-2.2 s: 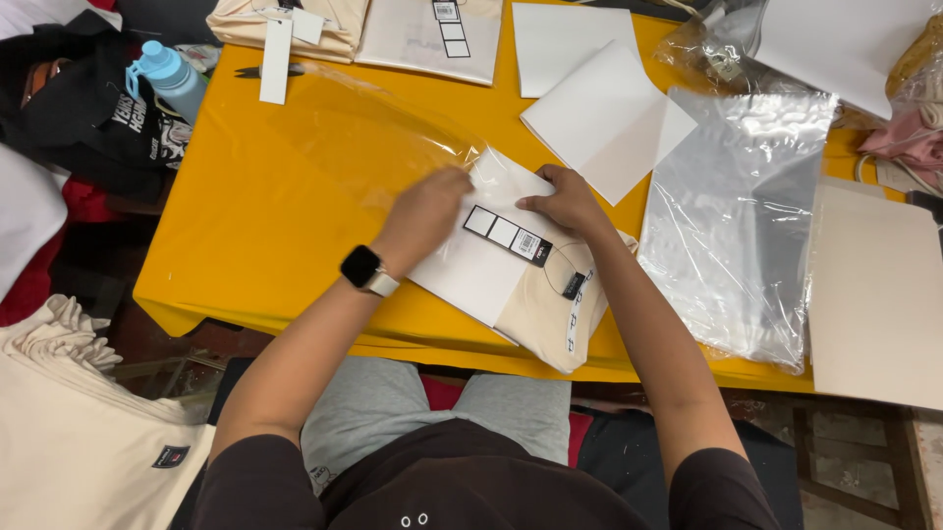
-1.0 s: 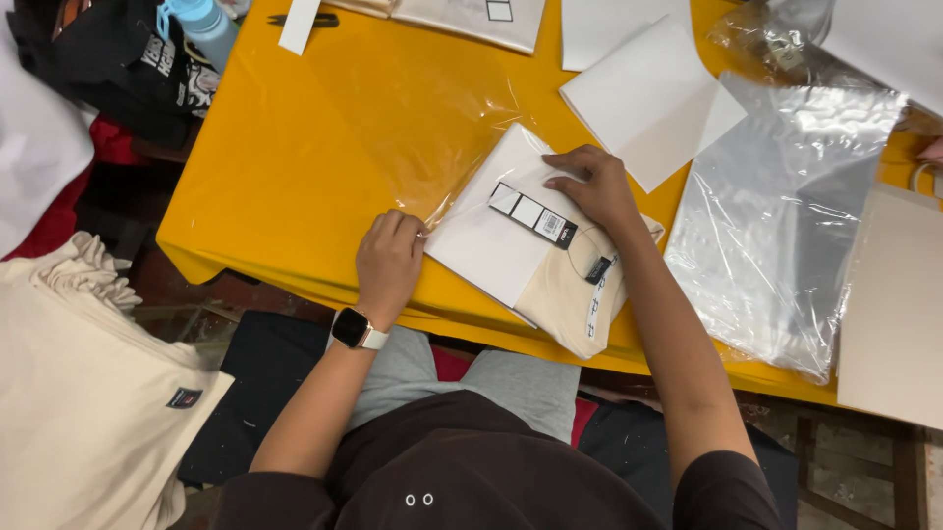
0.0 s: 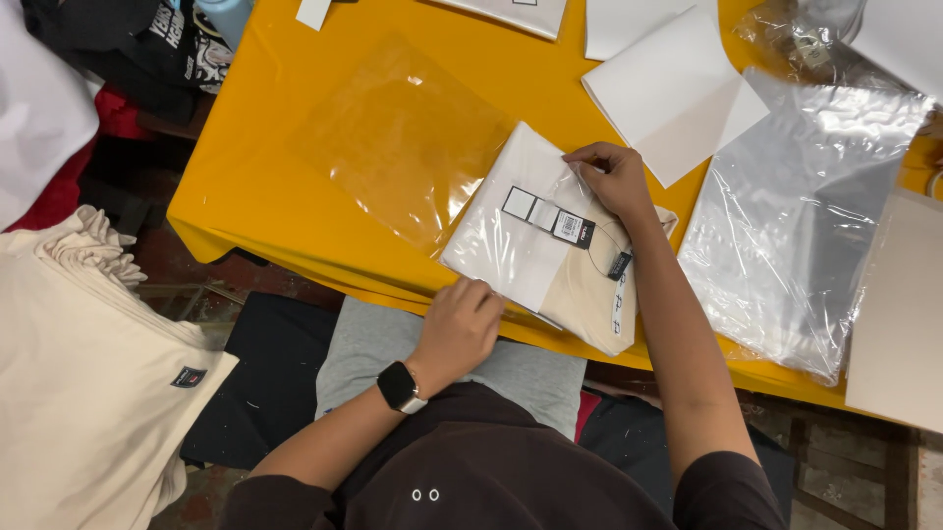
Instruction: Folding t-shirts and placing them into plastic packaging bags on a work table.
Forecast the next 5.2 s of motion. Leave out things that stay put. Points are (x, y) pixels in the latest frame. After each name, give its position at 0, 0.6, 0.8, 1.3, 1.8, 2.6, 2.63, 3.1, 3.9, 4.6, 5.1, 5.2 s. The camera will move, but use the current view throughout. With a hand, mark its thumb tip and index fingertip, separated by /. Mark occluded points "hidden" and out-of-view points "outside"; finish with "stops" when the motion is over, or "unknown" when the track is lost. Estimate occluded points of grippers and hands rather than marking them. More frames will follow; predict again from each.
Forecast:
folded cream t-shirt with white paper and tag: (542, 240) (575, 237) (575, 237) (574, 234) (520, 209) (497, 176) (497, 173) (503, 239) (501, 263) (493, 260) (495, 197) (500, 126)
clear plastic packaging bag: (445, 174) (490, 190) (527, 204) (527, 193) (519, 203) (525, 196) (524, 193) (533, 222) (521, 243) (511, 241) (502, 168) (500, 110)
left hand: (492, 303)/(495, 306) (572, 328)/(563, 329) (598, 347)/(589, 347) (587, 340)/(632, 314) (536, 351)/(589, 360) (410, 145)/(391, 100) (407, 157)/(390, 106) (444, 215)/(450, 172) (473, 235)/(473, 190) (496, 157)/(483, 154) (440, 51)/(437, 46) outside
right hand: (572, 165)/(568, 154) (628, 182)/(625, 173) (679, 215)/(679, 202) (659, 327)/(655, 317) (566, 287)/(562, 268) (595, 247)/(586, 224) (602, 236)/(591, 214) (611, 246)/(614, 225) (561, 223)/(542, 216) (597, 260)/(607, 252) (636, 120)/(632, 113) (638, 53)/(638, 43)

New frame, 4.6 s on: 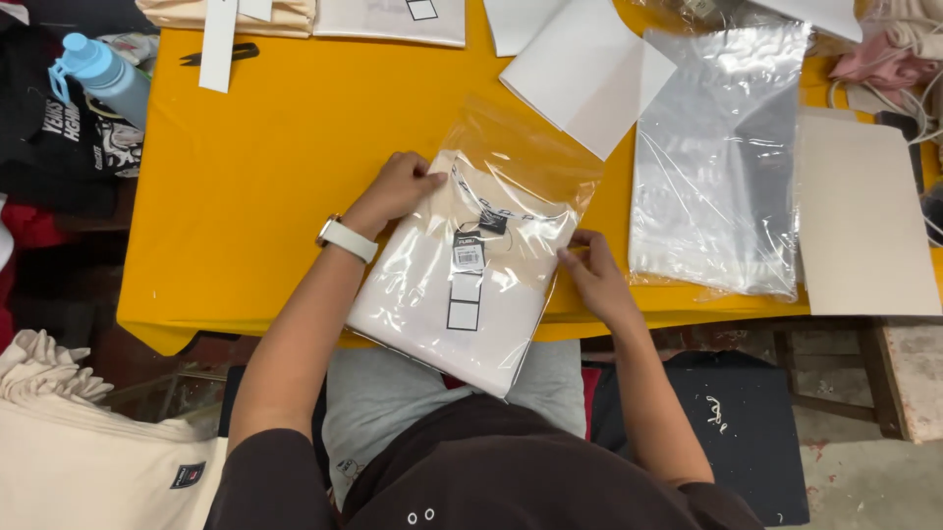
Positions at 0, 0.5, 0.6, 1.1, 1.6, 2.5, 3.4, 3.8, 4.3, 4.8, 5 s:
folded cream t-shirt with white paper and tag: (466, 272) (450, 215) (436, 148) (422, 124) (427, 129) (427, 134) (421, 132) (426, 131) (444, 184) stops
clear plastic packaging bag: (477, 249) (449, 187) (432, 133) (427, 145) (440, 171) (434, 170) (432, 170) (439, 173) (458, 219) (450, 193) (448, 190)
thin adhesive backing strip: hidden hidden hidden hidden (478, 291) (454, 286) (646, 422) (634, 480) stops
left hand: (440, 173)/(427, 172) (359, 93)/(354, 88) (337, 39)/(325, 36) (364, 219)/(373, 207) (399, 221)/(388, 183) (422, 220)/(424, 173) (417, 221)/(421, 171) (369, 240)/(389, 197) (413, 335)/(429, 292) (383, 259)/(397, 263) (376, 251)/(385, 254)
right hand: (563, 246)/(570, 234) (562, 109)/(556, 103) (547, 49)/(544, 39) (532, 199)/(519, 199) (507, 203)/(507, 186) (406, 285)/(399, 283) (654, 408)/(671, 430) (535, 223)/(514, 196) (551, 292)/(528, 270) (554, 202)/(539, 213) (545, 200)/(535, 212)

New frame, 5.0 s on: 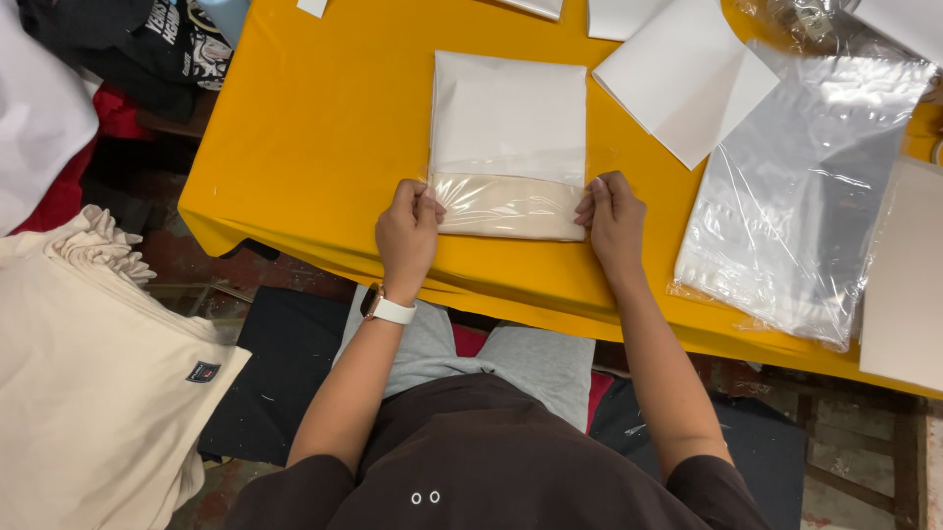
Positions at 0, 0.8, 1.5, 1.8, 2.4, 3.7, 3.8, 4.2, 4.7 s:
clear plastic packaging bag: (508, 149) (505, 145) (505, 146) (510, 143) (496, 154) (495, 148) (494, 145) (490, 151) (491, 153)
left hand: (424, 192)/(432, 198) (426, 185)/(431, 190) (415, 157)/(407, 135) (479, 176)/(466, 122) (491, 194)/(491, 109) (476, 168)/(460, 126) (486, 187)/(461, 142) stops
right hand: (601, 182)/(588, 193) (592, 179)/(586, 190) (611, 179)/(611, 167) (615, 158)/(623, 147) (568, 157)/(564, 133) (548, 215)/(566, 208) (579, 179)/(587, 197) (561, 199)/(568, 209) (616, 170)/(618, 171)

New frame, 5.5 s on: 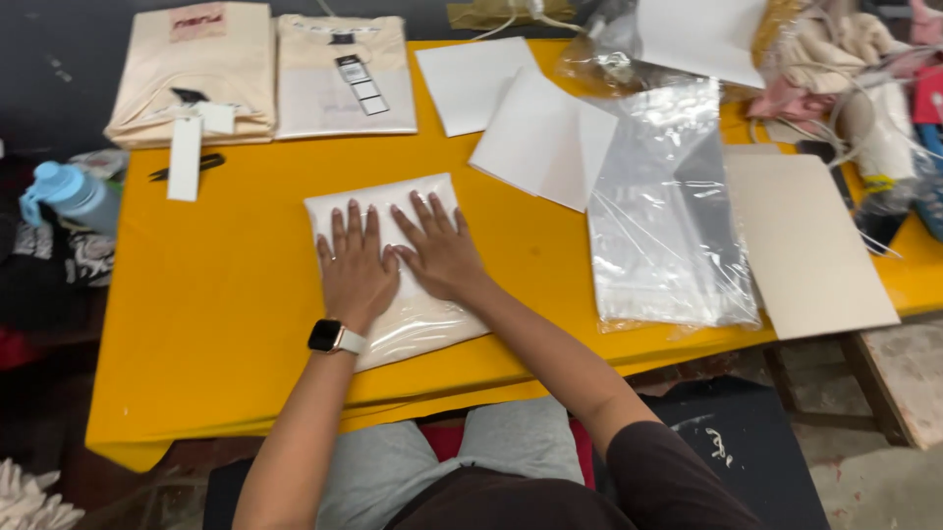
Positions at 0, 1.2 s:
left hand: (391, 250)/(373, 213) (324, 221)/(292, 223)
right hand: (394, 249)/(391, 211) (424, 197)/(436, 196)

